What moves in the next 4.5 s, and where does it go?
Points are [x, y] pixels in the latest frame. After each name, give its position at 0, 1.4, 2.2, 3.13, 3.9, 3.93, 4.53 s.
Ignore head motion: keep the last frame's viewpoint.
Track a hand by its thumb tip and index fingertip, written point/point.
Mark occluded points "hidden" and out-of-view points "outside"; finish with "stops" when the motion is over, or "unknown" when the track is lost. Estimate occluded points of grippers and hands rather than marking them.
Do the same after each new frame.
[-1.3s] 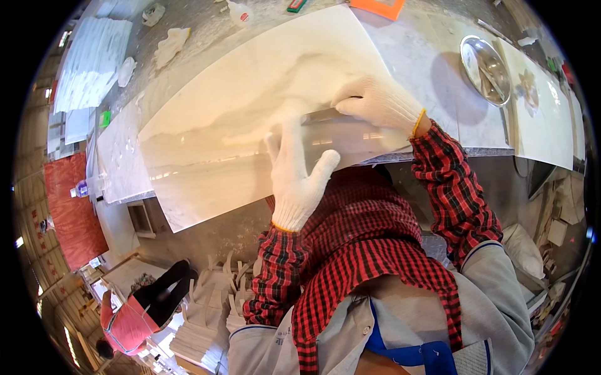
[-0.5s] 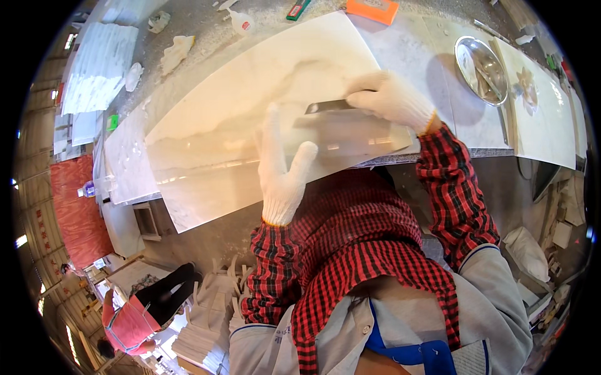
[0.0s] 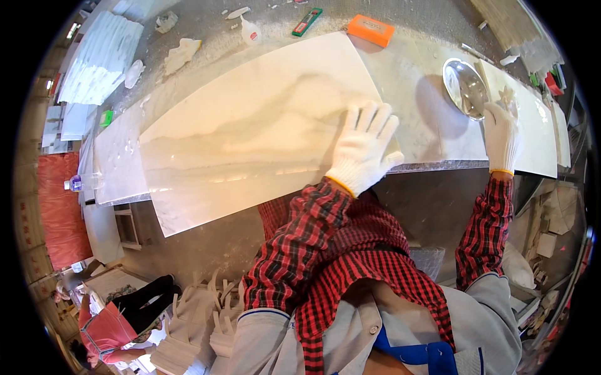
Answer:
steel scraper blade: hidden [294, 220] [339, 192] [403, 155] [324, 209] [320, 210] [258, 204]
left hand: [399, 156]/[395, 120] [284, 214]/[290, 214] [329, 218]/[332, 201] [388, 190]/[397, 159] [320, 206]/[323, 204] [317, 208]/[320, 206] [267, 231]/[265, 212]
right hand: [489, 109]/[489, 104] [318, 223]/[312, 213] [361, 198]/[359, 196] [419, 166]/[413, 165] [339, 217]/[336, 210] [336, 218]/[333, 211] [277, 212]/[278, 211]

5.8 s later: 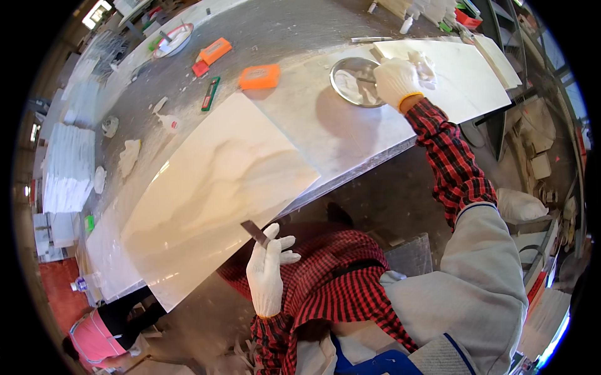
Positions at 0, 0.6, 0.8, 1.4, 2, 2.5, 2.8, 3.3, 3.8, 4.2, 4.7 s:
steel scraper blade: [257, 234] [269, 217] [264, 220] [267, 224] [270, 223] [270, 218] [287, 211] [280, 128] [307, 138] [295, 143] [246, 86]
steel scraper blade: [368, 81] [283, 186] [265, 224] [263, 216] [366, 98] [375, 90] stops
left hand: [274, 240]/[275, 228] [271, 233]/[285, 236] [267, 236]/[282, 241] [270, 240]/[283, 246] [273, 240]/[287, 242] [278, 234]/[288, 228] [306, 235]/[306, 228] [284, 255]/[281, 245] [169, 301]/[165, 294] [154, 286]/[162, 288] [152, 290]/[165, 289]
right hand: [380, 80]/[385, 77] [303, 189]/[301, 190] [284, 222]/[284, 220] [281, 220]/[282, 216] [374, 114]/[374, 108] [356, 148]/[355, 133] [287, 225]/[287, 219] [279, 140]/[284, 141] [305, 143]/[307, 145] [295, 149]/[300, 148] [244, 90]/[251, 94]

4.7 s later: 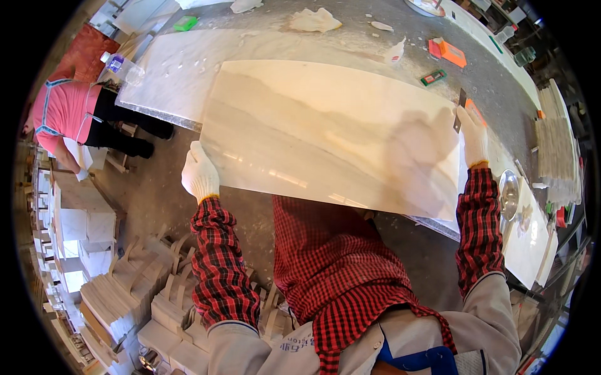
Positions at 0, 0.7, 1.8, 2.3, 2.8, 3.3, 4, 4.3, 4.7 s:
cream marble tile: [333, 131] [339, 129] [342, 164] [347, 168] [337, 168] [349, 171] [356, 183] [357, 182] [341, 178]
steel scraper blade: [460, 109] [472, 104] [377, 230] [466, 231] [344, 149] [490, 141] [494, 188] [489, 203] [470, 228]
left hand: [193, 142]/[200, 151] [195, 146]/[204, 151] [204, 167]/[201, 168] [201, 167]/[201, 171] [204, 169]/[203, 173] [206, 168]/[207, 171] [224, 145]/[223, 148] [225, 143]/[221, 149] [223, 143]/[215, 147]
right hand: [459, 110]/[453, 114] [473, 99]/[465, 99] [375, 236]/[381, 227] [462, 231]/[463, 226] [349, 159]/[346, 149] [486, 143]/[479, 140] [494, 191]/[484, 190] [488, 205]/[485, 201] [466, 229]/[468, 225]

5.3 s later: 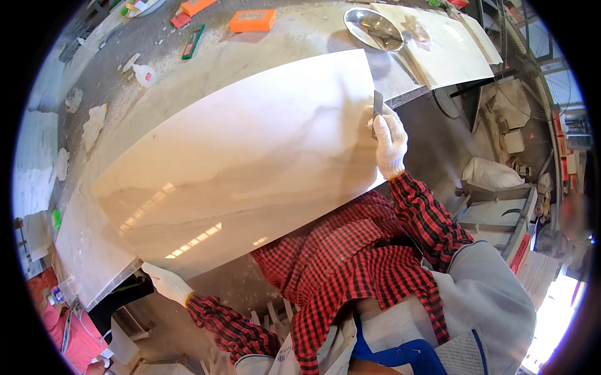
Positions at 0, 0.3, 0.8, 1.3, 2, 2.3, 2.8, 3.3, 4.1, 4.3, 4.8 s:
cream marble tile: [249, 164] [243, 172] [247, 164] [262, 158] [298, 150] [314, 137] [339, 127] [335, 133] [341, 157] [344, 157] [242, 174]
steel scraper blade: [377, 112] [375, 105] [363, 116] [380, 127] [408, 150] [415, 159] [422, 164] [418, 164] [413, 160] [409, 146] [322, 85]
left hand: [143, 264]/[152, 266] [156, 273]/[165, 271] [154, 273]/[160, 269] [151, 273]/[157, 269] [129, 240]/[126, 231] [121, 207]/[102, 199] [143, 143]/[145, 136] unknown
right hand: [379, 119]/[371, 123] [375, 114]/[369, 118] [365, 127]/[360, 128] [382, 135]/[372, 140] [410, 155]/[399, 163] [417, 164]/[407, 170] [424, 169]/[414, 174] [419, 169]/[410, 174] [416, 167]/[407, 172] [410, 157]/[401, 162] [337, 100]/[334, 106]

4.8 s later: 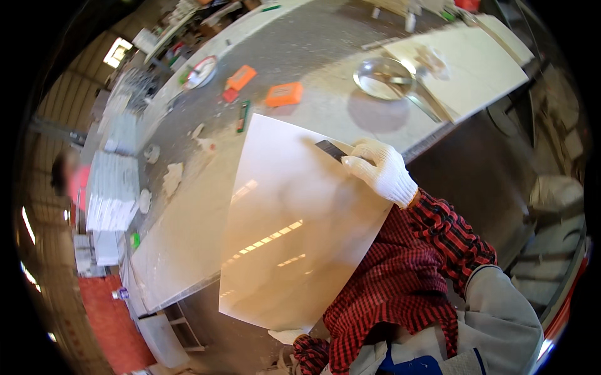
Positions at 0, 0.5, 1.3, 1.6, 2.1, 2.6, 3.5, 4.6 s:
cream marble tile: [293, 223] [284, 221] [273, 219] [273, 221] [279, 223] [287, 222] [281, 218] [282, 217]
steel scraper blade: [334, 152] [296, 142] [299, 139] [309, 125] [306, 129] [370, 95] hidden [300, 130]
left hand: [266, 329]/[268, 319] [282, 330]/[285, 316] [201, 258]/[185, 252] [246, 148]/[237, 113] [264, 146]/[272, 118] [264, 146]/[272, 119] [265, 148]/[272, 125] [267, 144]/[273, 120]
right hand: [345, 163]/[350, 166] [304, 147]/[313, 149] [306, 146]/[314, 146] [313, 134]/[318, 136] [312, 137]/[316, 138] [376, 103]/[377, 106] [395, 87]/[390, 86] [315, 126]/[310, 126]

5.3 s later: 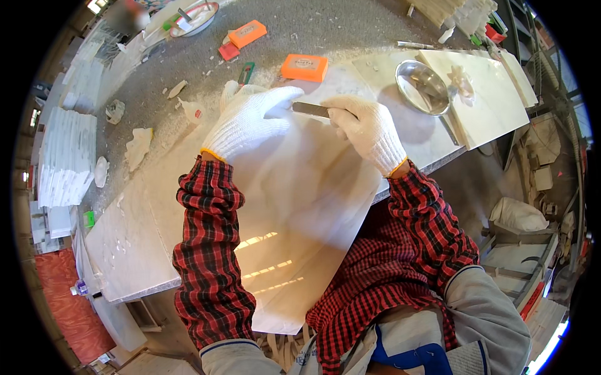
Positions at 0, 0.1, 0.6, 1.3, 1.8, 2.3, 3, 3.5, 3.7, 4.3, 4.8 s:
steel scraper blade: [315, 110] [315, 111] [319, 110] [337, 115] [411, 96] [415, 95] [337, 107] [320, 109] [331, 113] [342, 132] [315, 122]
left hand: [282, 125]/[291, 94] [281, 125]/[290, 94] [280, 125]/[290, 95] [280, 125]/[294, 100] [285, 127]/[303, 105] [273, 130]/[289, 103] [281, 125]/[294, 96] [283, 123]/[297, 96] [281, 124]/[293, 96] [284, 128]/[298, 102] [285, 125]/[302, 103]
right hand: [335, 112]/[328, 109] [335, 112]/[328, 107] [339, 115]/[332, 105] [358, 119]/[349, 113] [427, 103]/[420, 97] [426, 96]/[418, 95] [359, 107]/[346, 106] [340, 108]/[332, 101] [353, 117]/[346, 111] [362, 134]/[352, 131] [335, 121]/[330, 119]

